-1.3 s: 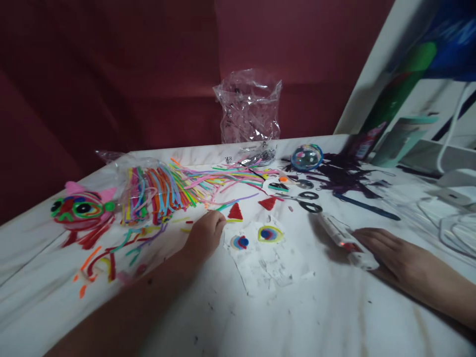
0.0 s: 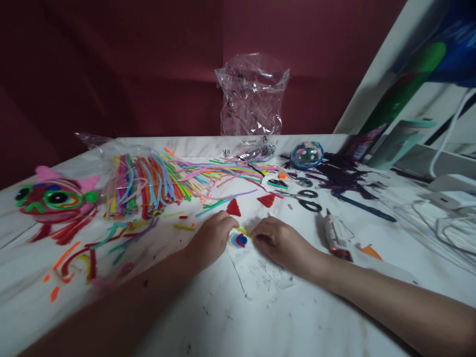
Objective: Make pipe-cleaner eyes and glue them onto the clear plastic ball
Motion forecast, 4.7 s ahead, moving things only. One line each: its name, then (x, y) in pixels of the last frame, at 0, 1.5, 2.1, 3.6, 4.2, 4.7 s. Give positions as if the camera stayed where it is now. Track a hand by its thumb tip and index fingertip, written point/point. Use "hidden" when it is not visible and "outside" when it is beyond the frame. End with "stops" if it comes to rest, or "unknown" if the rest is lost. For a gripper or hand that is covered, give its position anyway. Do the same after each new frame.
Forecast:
left hand: (229, 228)/(239, 232) (226, 226)/(236, 230) (224, 231)/(236, 234) (222, 242)/(231, 245) (214, 251)/(227, 253) (218, 251)/(228, 248)
right hand: (259, 238)/(249, 242) (254, 240)/(249, 248) (254, 240)/(248, 247) (254, 241)/(253, 251) stops

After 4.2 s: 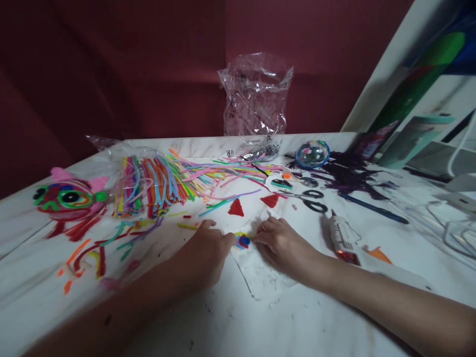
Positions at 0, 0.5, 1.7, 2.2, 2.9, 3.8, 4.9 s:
left hand: (217, 250)/(230, 253) (221, 250)/(230, 247) (222, 248)/(231, 248) (221, 249)/(232, 250) (222, 247)/(229, 250) (221, 222)/(219, 229) (223, 240)/(228, 245)
right hand: (257, 241)/(253, 249) (256, 243)/(255, 250) (259, 237)/(245, 235) (254, 243)/(237, 237) (250, 246)/(235, 236) (290, 195)/(282, 193) (255, 274)/(249, 287)

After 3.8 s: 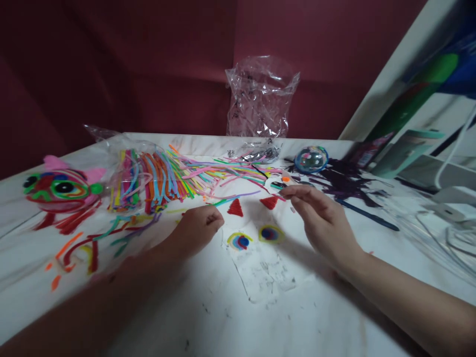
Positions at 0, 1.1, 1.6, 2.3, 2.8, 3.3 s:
left hand: (221, 220)/(219, 228) (222, 239)/(227, 244) (222, 236)/(227, 242) (222, 236)/(226, 241) (221, 236)/(226, 242) (220, 224)/(224, 226)
right hand: (293, 197)/(284, 195) (255, 274)/(248, 287) (252, 272)/(245, 282) (253, 276)/(245, 284) stops

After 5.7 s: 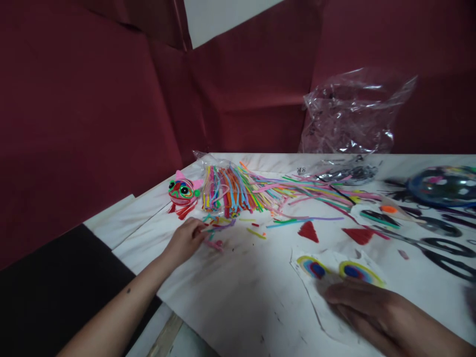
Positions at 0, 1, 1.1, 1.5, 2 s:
left hand: (208, 236)/(206, 236) (188, 224)/(191, 224) (191, 217)/(193, 218) (243, 218)/(247, 222) (244, 214)/(244, 221)

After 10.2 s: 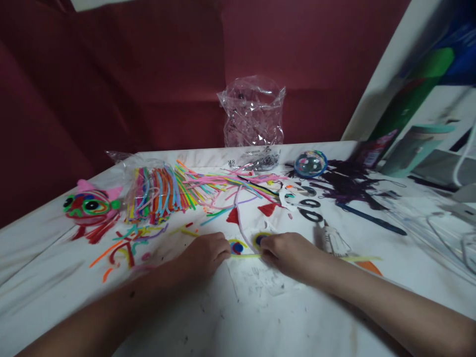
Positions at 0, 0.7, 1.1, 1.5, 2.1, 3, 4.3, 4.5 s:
long yellow pipe cleaner: (254, 257) (283, 275) (285, 269) (323, 271) (327, 270) (313, 280) (301, 233) (299, 227)
lilac pipe cleaner: (238, 216) (230, 210) (209, 209) (199, 208) stops
left hand: (230, 252)/(226, 262) (235, 267)/(230, 278) (233, 264)/(229, 273) (221, 239)/(222, 231) (218, 243)/(225, 241) (225, 247)/(227, 249) (225, 248)/(231, 247) (225, 248)/(231, 246)
right hand: (266, 253)/(268, 259) (249, 239)/(251, 244) (228, 213)/(227, 219) (255, 262)/(250, 267) (259, 257)/(259, 263) (242, 262)/(242, 269) (256, 245)/(254, 252) (254, 245)/(253, 252)

